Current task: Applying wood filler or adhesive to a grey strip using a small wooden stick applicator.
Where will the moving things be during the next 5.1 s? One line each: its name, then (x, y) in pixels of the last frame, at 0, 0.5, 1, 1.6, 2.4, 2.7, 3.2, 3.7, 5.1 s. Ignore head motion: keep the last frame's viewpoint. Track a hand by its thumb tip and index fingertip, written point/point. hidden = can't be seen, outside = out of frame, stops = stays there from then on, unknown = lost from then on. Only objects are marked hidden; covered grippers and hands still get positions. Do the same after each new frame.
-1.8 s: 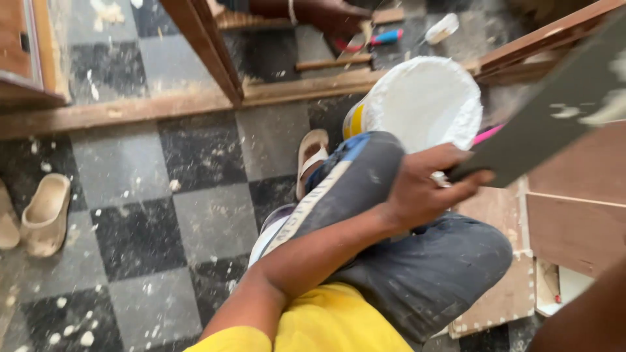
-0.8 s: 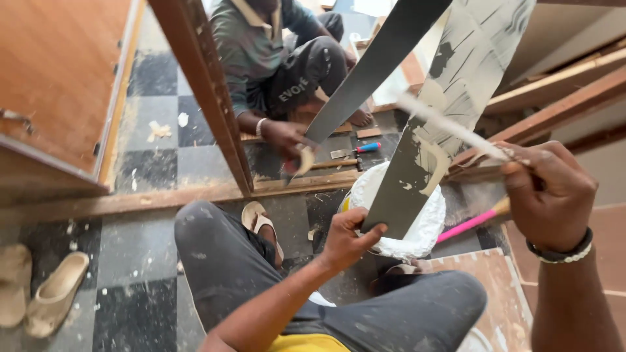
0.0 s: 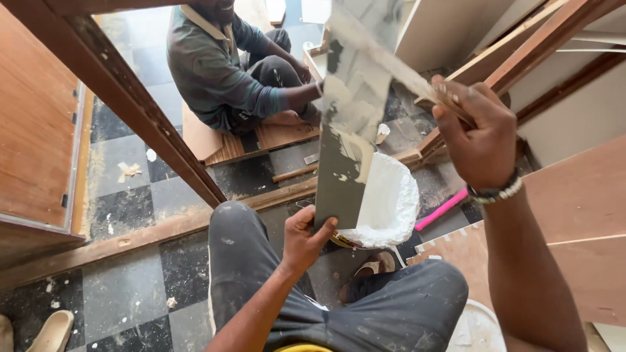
long grey laminate strip: (357, 88) (430, 93) (418, 114) (412, 122) (408, 120) (402, 118) (415, 115) (405, 112) (405, 92)
flat wooden stick applicator: (401, 70) (395, 130) (404, 173) (381, 166) (415, 154) (394, 152) (374, 174) (412, 218) (377, 212)
left hand: (335, 220)/(334, 217) (323, 230)/(323, 226) (330, 238)/(328, 235) (327, 238)/(327, 236) (324, 234)/(326, 231) (324, 234)/(327, 230) (323, 230)/(326, 227) (363, 151)/(358, 149) (381, 124)/(379, 115)
right hand: (438, 106)/(440, 87) (426, 158)/(425, 147) (416, 212)/(421, 203) (397, 199)/(401, 193) (430, 190)/(434, 188) (418, 182)/(422, 175) (421, 198)/(424, 196) (420, 224)/(417, 220) (386, 223)/(381, 227)

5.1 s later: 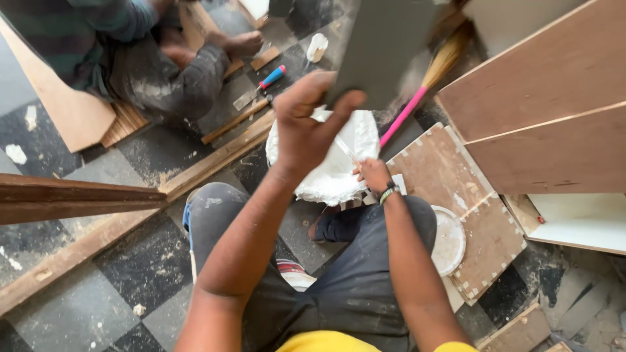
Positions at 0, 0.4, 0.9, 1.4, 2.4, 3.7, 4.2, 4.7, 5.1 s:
long grey laminate strip: (386, 44) (318, 41) (311, 61) (323, 53) (319, 67) (317, 50) (327, 42) (329, 53) (330, 56)
flat wooden stick applicator: (347, 154) (356, 149) (367, 132) (394, 98) (365, 139) (338, 55) (325, 116) (343, 182) (355, 107)
left hand: (360, 98)/(354, 84) (302, 133)/(296, 124) (295, 181)/(293, 175) (294, 181)/(293, 180) (294, 188)/(295, 183) (296, 189)/(297, 186) stops
right hand: (359, 164)/(355, 168) (362, 166)/(360, 169) (381, 161)/(366, 171) (408, 152)/(387, 171) (389, 179)/(380, 166) (389, 105)/(382, 97) (357, 141)/(354, 133) (376, 193)/(375, 185) (398, 145)/(394, 135)

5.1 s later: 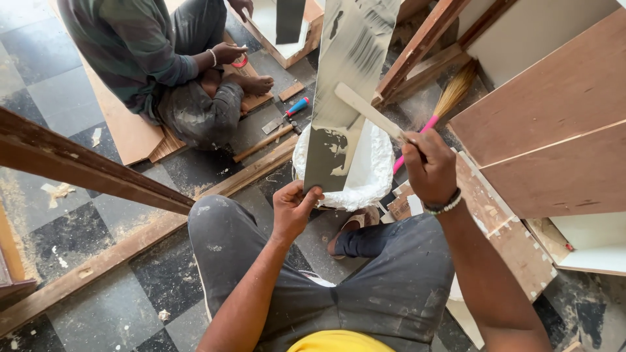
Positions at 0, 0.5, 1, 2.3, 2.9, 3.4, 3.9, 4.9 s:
long grey laminate strip: (350, 76) (349, 75) (348, 79) (370, 111) (370, 128) (371, 132) (365, 141) (355, 142)
flat wooden stick applicator: (372, 113) (338, 140) (341, 173) (437, 175) (418, 180) (410, 178) (404, 192) (392, 219)
left hand: (319, 190)/(320, 190) (318, 191)/(319, 190) (316, 194)/(319, 191) (375, 216)/(373, 214) (338, 149)/(390, 128) (345, 157)/(388, 128) (339, 157)/(377, 127) (331, 151)/(366, 127)
right hand: (410, 144)/(407, 137) (374, 162)/(370, 155) (359, 186)/(360, 181) (388, 210)/(389, 208) (374, 230)/(374, 234) (373, 234)/(368, 236) (420, 221)/(401, 205) (417, 233)/(402, 223)

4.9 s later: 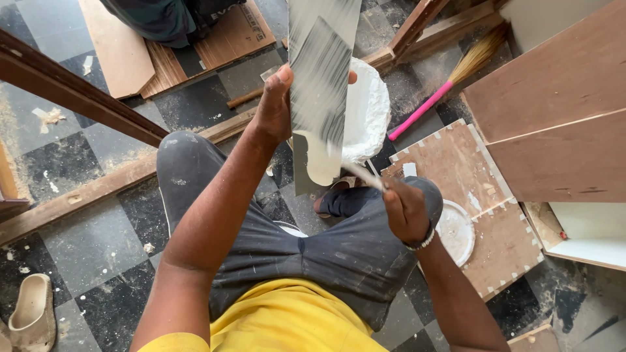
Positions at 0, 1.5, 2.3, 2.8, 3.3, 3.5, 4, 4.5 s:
long grey laminate strip: (321, 76) (310, 67) (313, 75) (307, 80) stops
flat wooden stick applicator: (364, 175) (331, 149) (328, 176) (345, 190) (348, 198) (348, 209) (323, 143) (327, 203)
left hand: (286, 79)/(339, 64) (274, 77)/(326, 61) (273, 78)/(328, 63) (269, 79)/(327, 64) (262, 74)/(326, 64) (264, 78)/(329, 66) (269, 82)/(329, 68) (266, 81)/(324, 64)
right hand: (387, 192)/(374, 181) (362, 172)/(354, 165) (353, 191)/(349, 186) (370, 201)/(364, 197) (363, 204)/(359, 196) (379, 214)/(373, 207) (359, 162)/(353, 154) (356, 204)/(347, 199)

